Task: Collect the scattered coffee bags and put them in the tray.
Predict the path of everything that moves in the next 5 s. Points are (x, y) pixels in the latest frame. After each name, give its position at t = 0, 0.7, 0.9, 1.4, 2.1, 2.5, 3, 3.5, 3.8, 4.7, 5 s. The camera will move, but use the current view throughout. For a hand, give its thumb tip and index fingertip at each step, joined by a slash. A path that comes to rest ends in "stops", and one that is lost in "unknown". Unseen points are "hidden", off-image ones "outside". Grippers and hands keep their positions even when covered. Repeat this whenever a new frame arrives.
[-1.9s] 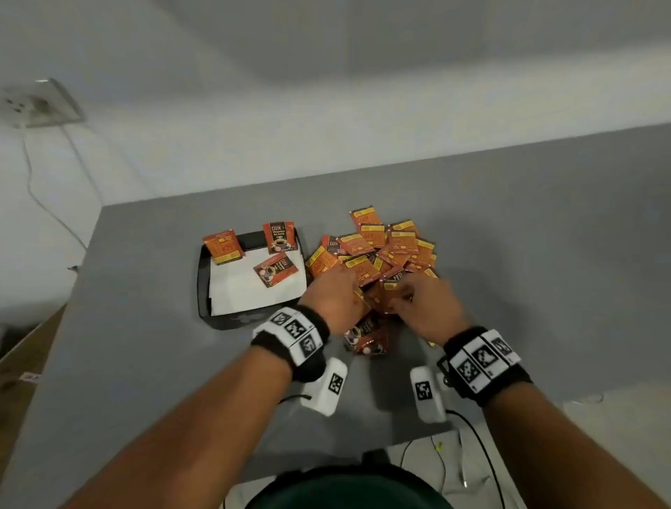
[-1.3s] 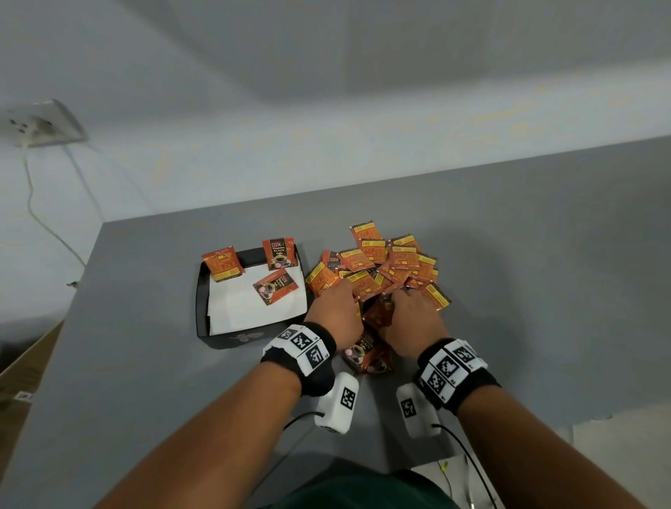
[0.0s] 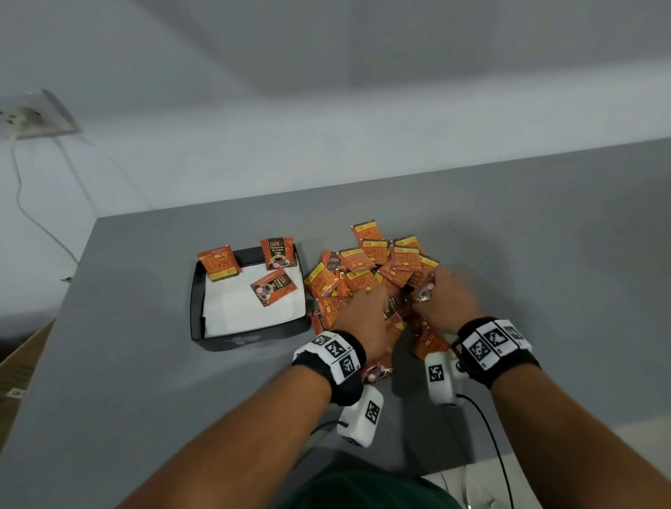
bunch of orange coffee bags: (423, 290) (399, 253) (401, 255) (413, 249) (399, 270) (389, 238) (376, 246) (400, 235) (409, 240) (246, 312) (245, 318)
bunch of orange coffee bags: (391, 318) (358, 247) (363, 248) (364, 239) (374, 281) (365, 274) (351, 260) (364, 266) (365, 267) (239, 314) hidden
left hand: (384, 330)/(386, 310) (356, 255)/(354, 256) (362, 256)/(353, 251) (358, 248)/(358, 234) (376, 298)/(365, 284) (367, 277)/(359, 267) (353, 276)/(342, 278) (355, 284)/(341, 266) (359, 276)/(357, 265) (233, 328)/(244, 297) (239, 342)/(246, 310)
right hand: (414, 306)/(427, 284) (394, 262)/(409, 264) (399, 266)/(410, 265) (404, 267)/(420, 269) (391, 287)/(403, 274) (383, 255)/(393, 256) (377, 267)/(389, 243) (398, 251)/(401, 260) (407, 259)/(404, 251) (258, 316)/(256, 298) (262, 331)/(255, 290)

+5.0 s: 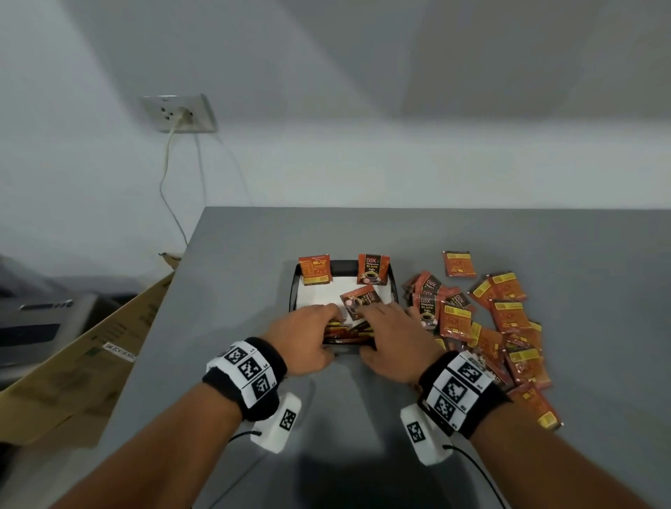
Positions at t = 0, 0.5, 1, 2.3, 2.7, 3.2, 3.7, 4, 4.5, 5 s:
bunch of orange coffee bags: (503, 294) (503, 294) (503, 294) (532, 295) (517, 293) (512, 291) (499, 288) (504, 287) (470, 251) (491, 250)
bunch of orange coffee bags: (425, 290) (425, 290) (425, 290) (432, 293) (430, 285) (428, 278) hidden hidden hidden (459, 291)
left hand: (335, 352)/(342, 322) (333, 347)/(342, 324) (331, 350)/(334, 321) (443, 342)/(452, 323) (458, 306)/(446, 286) (439, 305)/(432, 284) (452, 294)/(446, 289) (445, 301)/(432, 277) (447, 283)/(438, 261) (457, 289)/(451, 289)
right hand: (359, 347)/(354, 305) (373, 333)/(360, 326) (363, 347)/(364, 319) (519, 304)/(521, 293) (502, 317)/(514, 316) (507, 310)/(518, 295) (491, 290)/(511, 284) (496, 293)/(520, 276) (453, 265)/(472, 252) (471, 268)/(494, 250)

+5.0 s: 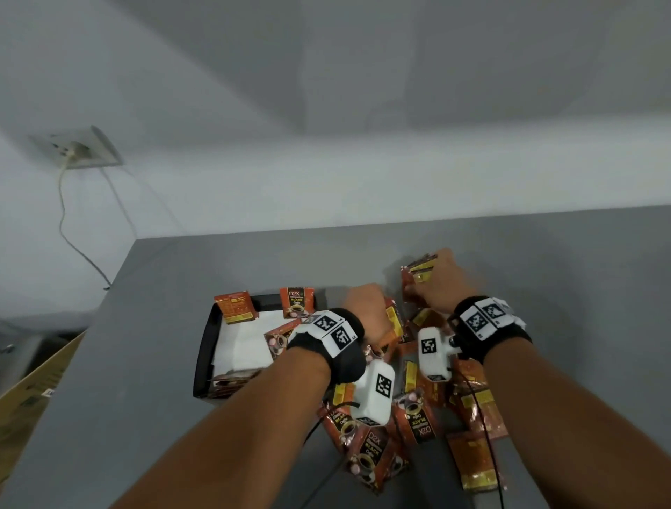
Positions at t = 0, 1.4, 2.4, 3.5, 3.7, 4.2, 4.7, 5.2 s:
bunch of orange coffee bags: (419, 275) (329, 294) (276, 365) (279, 366) (281, 365) (294, 359) (260, 359) (260, 359)
bunch of orange coffee bags: (392, 320) (266, 303) (250, 373) hidden hidden hidden hidden hidden
orange coffee bag with black label: hidden (331, 332) (331, 328) (331, 328) (331, 328) (317, 334) (363, 327) (388, 341)
bunch of orange coffee bags: hidden hidden (454, 404) (454, 404) (454, 404) (454, 404) (461, 397) (467, 391)
left hand: (384, 320)/(379, 320) (264, 315)/(261, 299) (248, 411)/(256, 356) (231, 371)/(246, 362) (235, 364)/(244, 361) (244, 369)/(247, 351) (330, 384)/(341, 372) (357, 417)/(374, 367)
right hand: (408, 292)/(432, 269) (322, 311)/(316, 293) (270, 404)/(270, 350) (268, 375)/(269, 352) (268, 376)/(271, 356) (304, 337)/(302, 320) (366, 340)/(360, 319) (392, 346)/(394, 333)

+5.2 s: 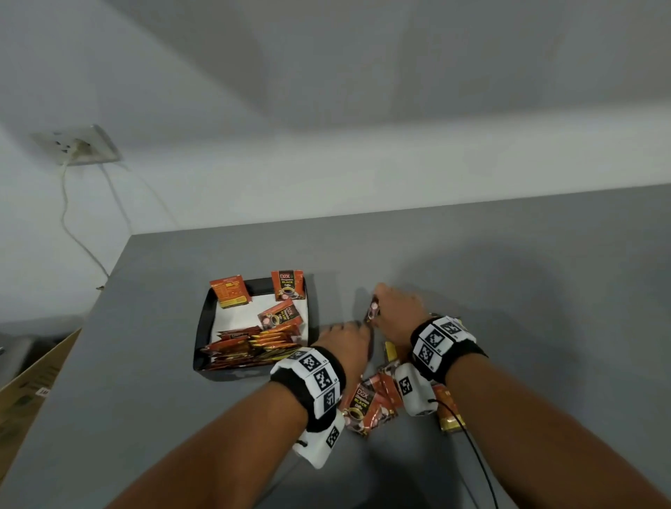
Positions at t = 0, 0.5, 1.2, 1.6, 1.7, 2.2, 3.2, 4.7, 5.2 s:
bunch of orange coffee bags: (440, 342) (445, 338) (478, 300) (440, 339) (437, 339) (448, 341) (432, 381) (376, 373) (388, 374)
bunch of orange coffee bags: (368, 404) (408, 347) (412, 359) (408, 359) (404, 337) (411, 404) (365, 405) (350, 325) (357, 379)
orange coffee bag with yellow stripe: (449, 411) (449, 411) (449, 411) (449, 411) (449, 411) (449, 411) (449, 411) (389, 406) hidden
left hand: (346, 376)/(360, 333) (409, 347)/(406, 331) (412, 355)/(404, 340) (402, 359)/(401, 329) (401, 342)/(400, 319) (402, 411)/(407, 378) (355, 431)/(383, 397) (346, 332)/(348, 309) (344, 392)/(347, 360)
right hand: (376, 315)/(377, 304) (436, 337)/(451, 339) (461, 309)/(460, 314) (439, 354)/(447, 331) (438, 348)/(447, 327) (444, 348)/(454, 341) (433, 390)/(439, 388) (373, 386)/(375, 370) (392, 388)/(399, 365)

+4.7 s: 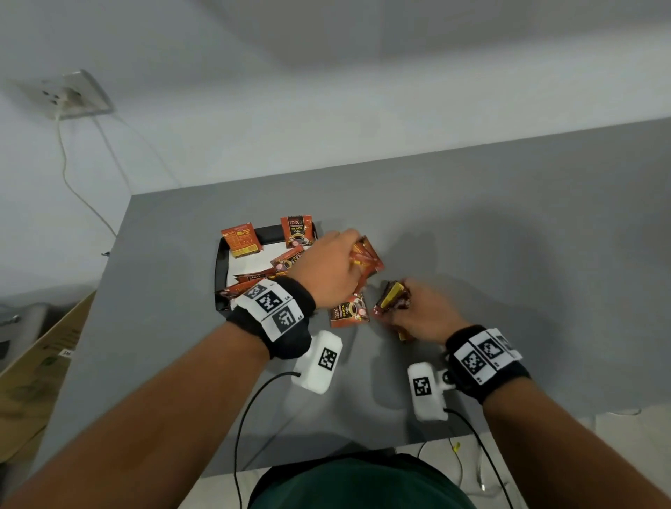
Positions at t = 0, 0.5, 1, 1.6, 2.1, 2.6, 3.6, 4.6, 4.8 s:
orange coffee bag with yellow stripe: (241, 240) (241, 240) (241, 240) (241, 240) (241, 240) (241, 240) (241, 240) (253, 260) hidden
orange coffee bag with black label: (298, 231) (298, 231) (298, 231) (298, 231) (298, 231) (298, 231) (298, 231) (283, 260) hidden
bunch of orange coffee bags: (392, 298) (402, 301) (418, 288) (275, 219) (265, 258) (284, 276) (268, 277) (261, 266) (261, 265)
bunch of orange coffee bags: (365, 258) (371, 312) (384, 327) (259, 238) (259, 261) hidden hidden hidden hidden
left hand: (362, 263)/(362, 243) (361, 321)/(361, 295) (375, 338)/(379, 302) (259, 244)/(256, 229) (273, 275)/(268, 250) (269, 259)/(273, 268) (271, 307)/(263, 240) (256, 275)/(258, 241) (249, 284)/(259, 248)
right hand: (387, 315)/(388, 302) (404, 318)/(410, 298) (418, 298)/(416, 289) (281, 230)/(269, 215) (268, 253)/(263, 251) (282, 248)/(274, 257) (263, 296)/(265, 249) (264, 286)/(269, 247) (272, 284)/(263, 258)

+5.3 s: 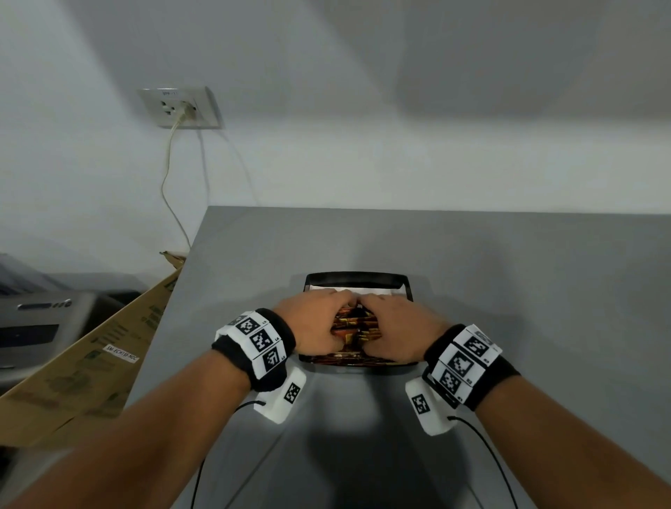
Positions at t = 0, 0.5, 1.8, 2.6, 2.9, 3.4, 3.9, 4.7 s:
bunch of orange coffee bags: (351, 358) (358, 342) (359, 350) (358, 339) (358, 357) stops
left hand: (344, 339)/(358, 302) (341, 358)/(358, 308) (357, 381)/(360, 306) (365, 355)/(354, 299) (337, 319)/(349, 300) (341, 323)/(352, 310) (334, 321)/(352, 308) (335, 314)/(348, 296)
right hand: (363, 346)/(351, 308) (374, 361)/(355, 304) (355, 380)/(358, 310) (356, 371)/(360, 308) (383, 332)/(375, 301) (368, 331)/(370, 315) (380, 325)/(374, 314) (369, 316)/(368, 307)

